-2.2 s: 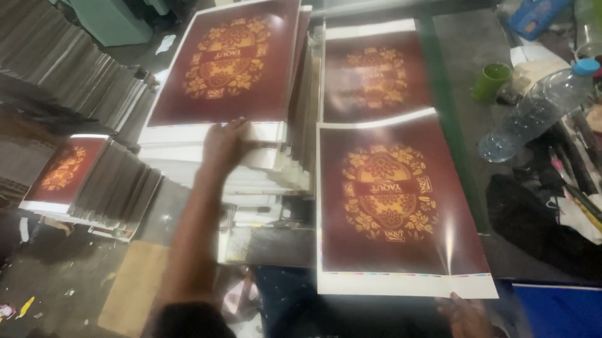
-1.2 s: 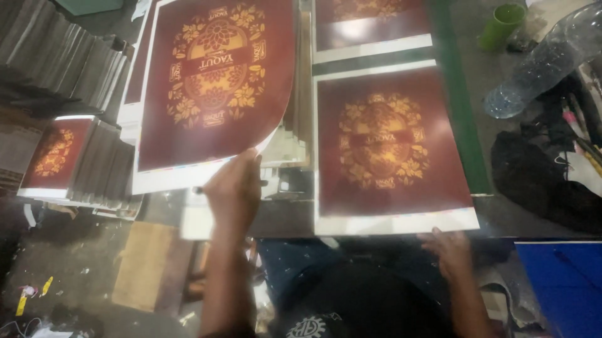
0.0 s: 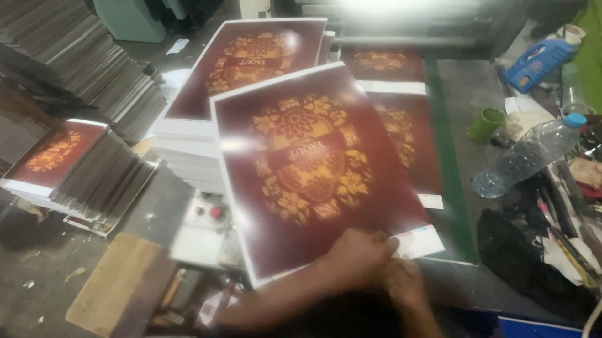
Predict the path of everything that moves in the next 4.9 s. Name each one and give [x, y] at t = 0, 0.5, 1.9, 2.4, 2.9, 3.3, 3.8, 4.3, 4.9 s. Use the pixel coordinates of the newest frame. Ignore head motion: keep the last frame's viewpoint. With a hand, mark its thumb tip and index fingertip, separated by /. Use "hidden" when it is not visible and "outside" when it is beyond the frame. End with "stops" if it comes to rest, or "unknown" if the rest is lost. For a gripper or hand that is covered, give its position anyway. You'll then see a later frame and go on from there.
maroon and gold printed sheet: [309, 158] [382, 168] [383, 174] [390, 93] stops
maroon and gold printed sheet: [249, 60] [249, 60] [276, 91] [294, 121] [326, 155] [392, 180] [405, 199] [401, 196] [390, 184]
maroon and gold printed sheet: hidden hidden [255, 59] [255, 59] [255, 59] [255, 59] [265, 64] [276, 74] [280, 80]
left hand: [394, 264]/[387, 249] [280, 148]/[275, 140] [287, 164]/[284, 173] [350, 236]/[348, 228] [394, 253]/[389, 239] [288, 147]/[282, 135] [273, 136]/[263, 128] [264, 120]/[263, 133] [294, 164]/[286, 162]
right hand: [387, 262]/[386, 266] [438, 297]/[439, 282] [413, 265]/[416, 262] [393, 266]/[393, 256] [392, 271]/[396, 264] [440, 307]/[436, 299] [451, 313]/[452, 304] [438, 310]/[438, 304] [413, 280]/[417, 274]

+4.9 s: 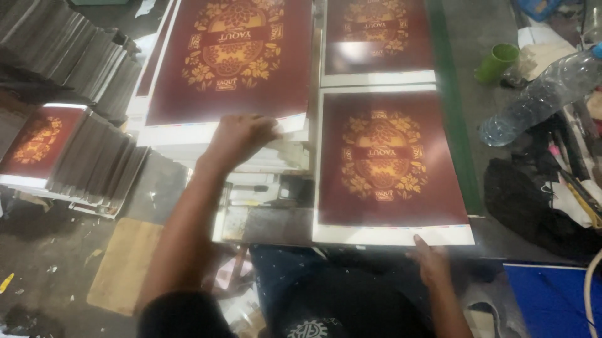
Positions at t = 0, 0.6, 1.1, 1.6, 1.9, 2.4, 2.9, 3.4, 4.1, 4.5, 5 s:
maroon and gold printed sheet: [383, 155] [377, 29] [377, 29] [377, 29] [377, 29] [377, 29] [377, 29] [377, 29] [377, 29] hidden hidden
maroon and gold printed sheet: [235, 39] [219, 38] [299, 114] [383, 129] [402, 144] [394, 166] [386, 167] [379, 144] [374, 48] stops
maroon and gold printed sheet: hidden [227, 34] [227, 34] [227, 34] [227, 34] [240, 37] [257, 58] [247, 71] [307, 105] [364, 128] [390, 158]
left hand: [279, 135]/[270, 135] [265, 117]/[265, 114] [406, 236]/[399, 224] [279, 149]/[269, 131] [268, 147]/[250, 116] [258, 141]/[251, 133] [275, 138]/[271, 145] [277, 146]/[275, 150] [381, 229]/[374, 209] [280, 143]/[271, 124] [274, 134]/[259, 116]
right hand: [416, 237]/[420, 230] [405, 233]/[408, 222] [372, 236]/[370, 222] [437, 243]/[435, 237] [449, 255]/[453, 240] [440, 262]/[444, 253] [424, 254]/[426, 251] [415, 224]/[414, 221] [405, 216]/[397, 214] [434, 243]/[429, 237] [446, 257]/[447, 248]

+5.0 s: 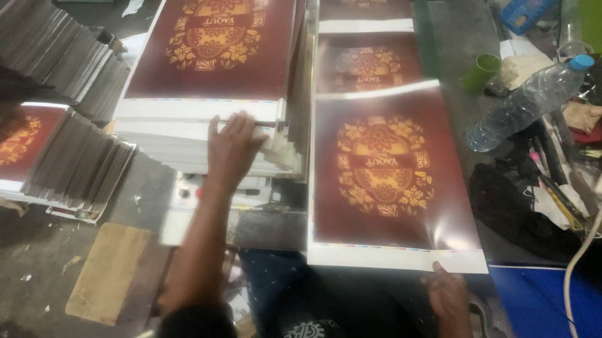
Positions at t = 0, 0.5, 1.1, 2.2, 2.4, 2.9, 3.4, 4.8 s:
maroon and gold printed sheet: [383, 164] [387, 173] [382, 172] [377, 36] stops
maroon and gold printed sheet: [216, 24] [224, 26] [247, 69] [306, 127] [309, 132] [380, 145] [393, 162] [379, 47]
maroon and gold printed sheet: hidden hidden [216, 23] [216, 23] [216, 23] [216, 23] [221, 21] [250, 68]
left hand: [267, 139]/[253, 120] [236, 106]/[228, 106] [274, 162]/[269, 165] [394, 236]/[387, 227] [395, 239]/[389, 225] [261, 122]/[253, 110] [252, 111]/[243, 100] [290, 156]/[287, 162]
right hand: [437, 262]/[438, 254] [436, 265]/[433, 258] [425, 263]/[423, 260] [362, 238]/[366, 224] [366, 241]/[370, 233] [428, 252]/[429, 243] [436, 263]/[441, 251] [405, 229]/[405, 226]

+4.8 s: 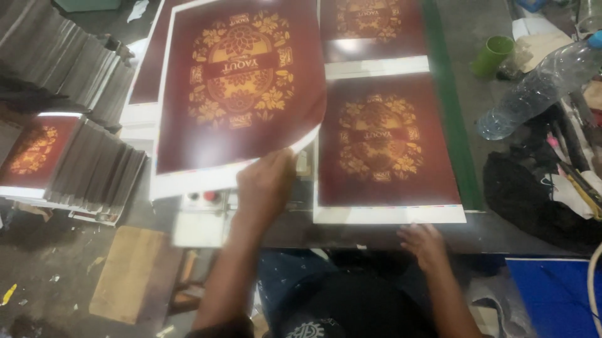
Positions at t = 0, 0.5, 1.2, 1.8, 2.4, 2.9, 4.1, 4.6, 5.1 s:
maroon and gold printed sheet: [241, 70] [292, 122] [385, 140] [406, 164] [393, 165] [381, 154] hidden [358, 36] [358, 36]
maroon and gold printed sheet: [147, 66] [147, 66] [147, 66] [221, 26] [250, 68] [247, 75] [346, 124] [383, 140] [414, 153]
maroon and gold printed sheet: hidden hidden hidden [160, 60] [160, 60] [160, 60] [160, 60] [186, 20] [201, 12]
left hand: [290, 156]/[288, 163] [408, 230]/[397, 222] [264, 118]/[252, 92] [222, 63]/[224, 82] [297, 152]/[292, 155] [296, 156]/[294, 156] [315, 156]/[308, 156] [266, 121]/[249, 108] [235, 76]/[238, 81]
right hand: [414, 225]/[414, 222] [372, 235]/[375, 222] [443, 253]/[446, 237] [454, 261]/[456, 250] [442, 261]/[443, 252] [416, 233]/[419, 228] [418, 235]/[412, 236] unknown

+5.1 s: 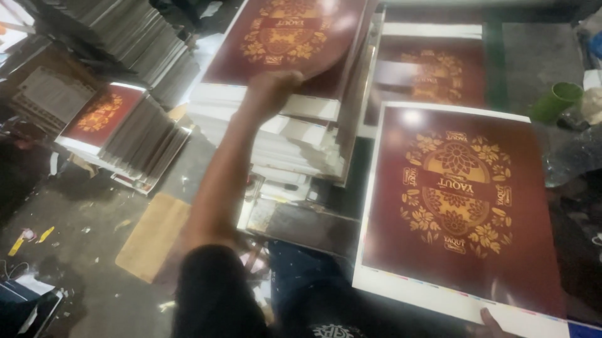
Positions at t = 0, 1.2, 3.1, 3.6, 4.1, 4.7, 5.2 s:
maroon and gold printed sheet: [455, 190] [424, 172] [402, 71] stops
maroon and gold printed sheet: [287, 23] [316, 90] hidden [407, 197] [396, 182] [402, 143] [402, 143]
maroon and gold printed sheet: hidden [241, 72] [241, 72] [241, 72] [241, 72] [264, 41] [282, 74]
left hand: [297, 84]/[297, 89] [319, 175]/[319, 176] [232, 188]/[221, 190] [228, 183]/[222, 182] [286, 142]/[276, 122] [306, 141]/[296, 123] [333, 147]/[334, 147]
right hand: [490, 324]/[501, 307] [439, 250]/[440, 248] unknown

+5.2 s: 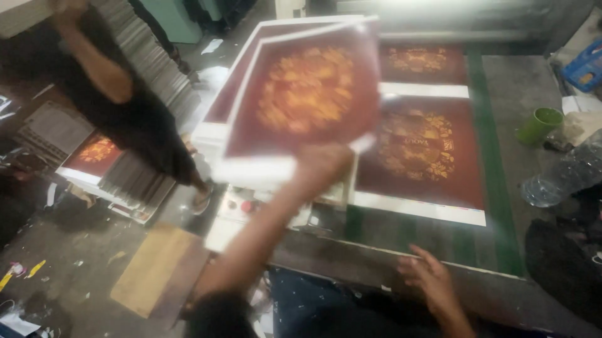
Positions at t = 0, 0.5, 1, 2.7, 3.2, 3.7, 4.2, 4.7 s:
maroon and gold printed sheet: [306, 91] [368, 143] [429, 184] [416, 80] stops
maroon and gold printed sheet: [230, 89] [230, 89] [230, 89] [325, 126] [359, 150] [392, 174] [424, 197] [417, 188]
maroon and gold printed sheet: hidden hidden hidden [220, 88] [220, 88] [220, 88] [220, 88] [319, 69]
left hand: [344, 160]/[345, 160] [448, 256]/[438, 241] [335, 152]/[318, 123] [428, 230]/[434, 218] [413, 208]/[412, 199] [315, 145]/[309, 127] [322, 151]/[311, 137] [310, 138]/[310, 136]
right hand: [414, 258]/[412, 249] [423, 288]/[420, 274] [466, 309]/[465, 299] [405, 261]/[403, 249] unknown

